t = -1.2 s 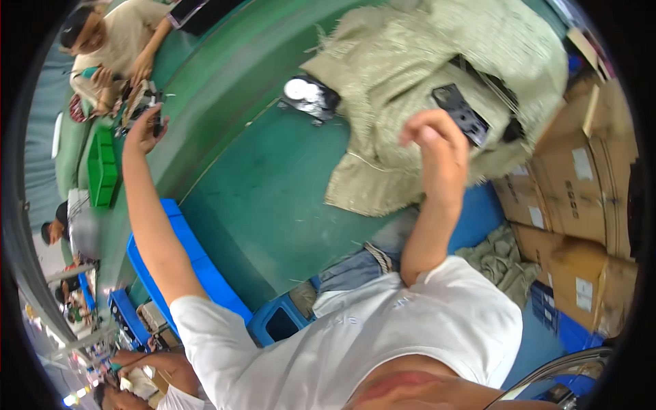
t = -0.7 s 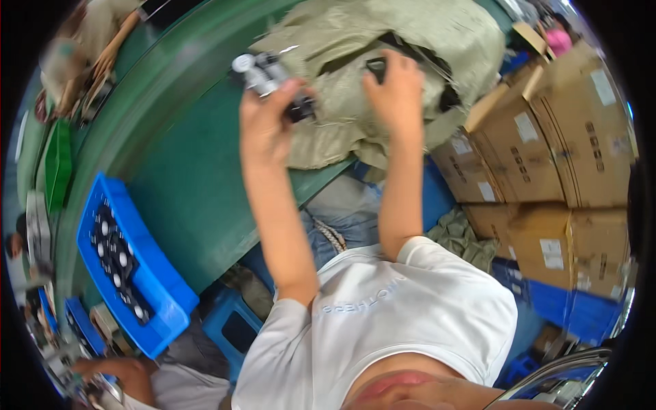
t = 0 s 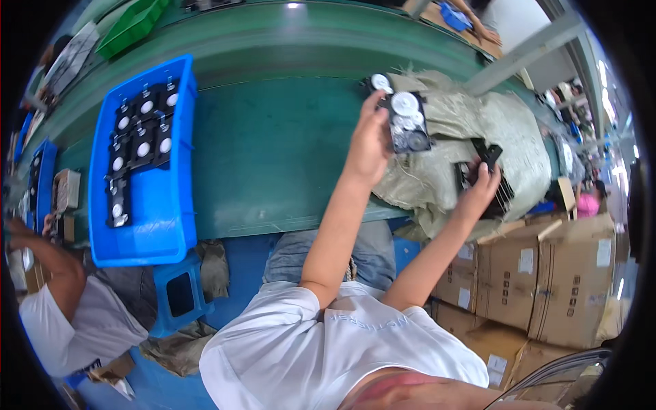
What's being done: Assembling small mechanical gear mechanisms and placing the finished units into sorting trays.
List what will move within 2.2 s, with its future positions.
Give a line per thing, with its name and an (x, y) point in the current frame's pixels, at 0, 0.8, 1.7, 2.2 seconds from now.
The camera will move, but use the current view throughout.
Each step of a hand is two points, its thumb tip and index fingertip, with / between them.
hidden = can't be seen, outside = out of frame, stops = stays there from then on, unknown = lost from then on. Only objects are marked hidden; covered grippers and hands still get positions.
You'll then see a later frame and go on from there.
black mechanism with white gears: (407, 122) (392, 126) (405, 137) (411, 140)
black plastic cover: (486, 159) (465, 162) (434, 149) (437, 150)
left hand: (383, 114)/(386, 93) (376, 122)/(372, 91) (404, 140)/(388, 103) (414, 145)/(403, 115)
right hand: (484, 167)/(489, 158) (449, 173)/(469, 156) (432, 163)/(432, 151) (432, 163)/(435, 152)

